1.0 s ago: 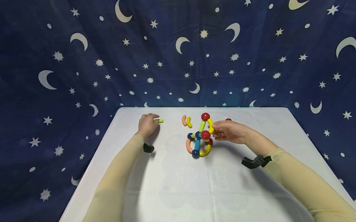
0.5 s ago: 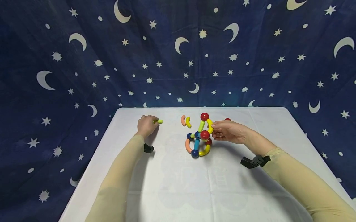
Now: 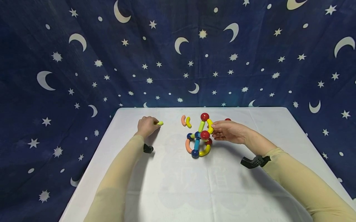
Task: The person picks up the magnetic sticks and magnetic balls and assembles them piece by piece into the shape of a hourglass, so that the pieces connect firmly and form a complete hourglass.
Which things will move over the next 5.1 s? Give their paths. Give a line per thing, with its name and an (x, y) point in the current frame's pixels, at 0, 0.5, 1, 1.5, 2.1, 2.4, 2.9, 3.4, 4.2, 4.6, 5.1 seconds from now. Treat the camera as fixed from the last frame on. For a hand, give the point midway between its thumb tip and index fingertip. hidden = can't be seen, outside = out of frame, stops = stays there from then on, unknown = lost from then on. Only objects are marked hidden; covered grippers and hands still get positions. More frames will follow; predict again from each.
light green straight magnetic stick: (159, 123) (167, 122) (185, 126) (191, 128) (193, 130) (193, 130) (193, 130) (191, 132) (196, 142) stops
left hand: (159, 125) (169, 123) (188, 126) (192, 130) (195, 132) (195, 133) (193, 136) (189, 138) (184, 148) (189, 119) (197, 122)
right hand: (212, 128) (212, 127) (212, 128) (212, 127) (212, 127) (212, 128) (212, 128) (208, 124) (200, 120) stops

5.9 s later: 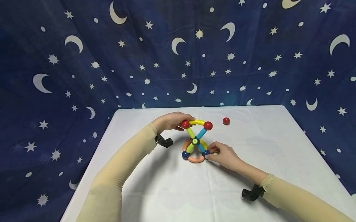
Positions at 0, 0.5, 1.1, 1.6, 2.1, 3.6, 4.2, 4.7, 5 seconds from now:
light green straight magnetic stick: (195, 141) (201, 139) (202, 133) stops
red magnetic ball: (226, 121) (226, 121) (226, 121) (226, 121) (225, 121) (224, 122) (211, 125) (208, 127) (205, 127)
left hand: (196, 122) (191, 123) (184, 134) stops
right hand: (209, 153) (210, 146) (201, 136) (201, 135) (227, 114) (227, 121) (213, 126) (210, 128) (207, 127)

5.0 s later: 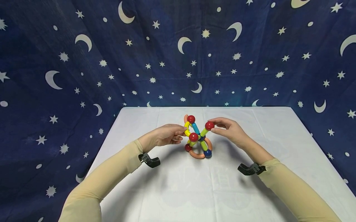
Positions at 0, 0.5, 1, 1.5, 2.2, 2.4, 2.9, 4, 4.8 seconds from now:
yellow curved magnetic stick: hidden hidden hidden hidden hidden hidden hidden (227, 127) (239, 132)
peach curved magnetic stick: (186, 119) (186, 119) (186, 119) (186, 119) (186, 119) (186, 119) (186, 118) (223, 121) (226, 122)
right hand: (212, 126) (210, 126) (213, 121) (208, 124) (196, 125) (194, 125) (194, 127) (230, 125) (243, 131)

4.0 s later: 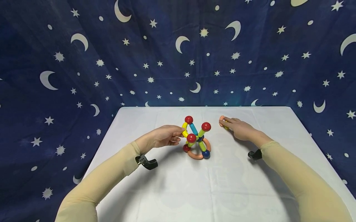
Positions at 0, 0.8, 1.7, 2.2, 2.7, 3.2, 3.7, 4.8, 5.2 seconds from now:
yellow curved magnetic stick: (226, 127) (238, 133) (244, 139) (232, 125) (216, 117) (207, 118) (203, 117) stops
left hand: (186, 133) (186, 132) (186, 126) stops
right hand: (229, 125) (241, 132) (248, 140) (235, 127) (217, 118) (208, 118) (204, 118) stops

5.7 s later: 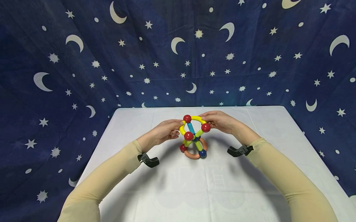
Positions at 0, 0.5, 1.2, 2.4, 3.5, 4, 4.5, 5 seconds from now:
light green straight magnetic stick: (199, 133) (199, 134) (199, 134) (195, 126) (190, 124) stops
red magnetic ball: (206, 128) (206, 127) (206, 128) (199, 118) (191, 114) stops
yellow curved magnetic stick: (199, 118) (199, 119) (199, 119) (187, 116) (180, 118) stops
left hand: (185, 124) (185, 126) (185, 124) (181, 123) (179, 129) stops
right hand: (201, 118) (203, 118) (205, 155) (204, 142) (223, 123) (224, 124) (227, 127) (227, 129)

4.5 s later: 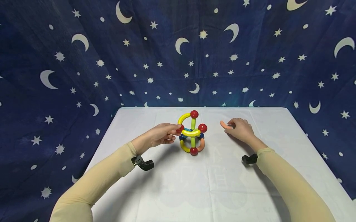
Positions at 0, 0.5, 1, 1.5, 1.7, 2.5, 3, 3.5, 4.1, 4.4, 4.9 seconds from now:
peach curved magnetic stick: (225, 126) (225, 128) (226, 124) (228, 121) (228, 121) (225, 123) (218, 118) (209, 117) (207, 117) stops
right hand: (229, 128) (229, 130) (231, 125) (233, 122) (234, 121) (228, 123) (219, 120) (211, 119) (208, 118) stops

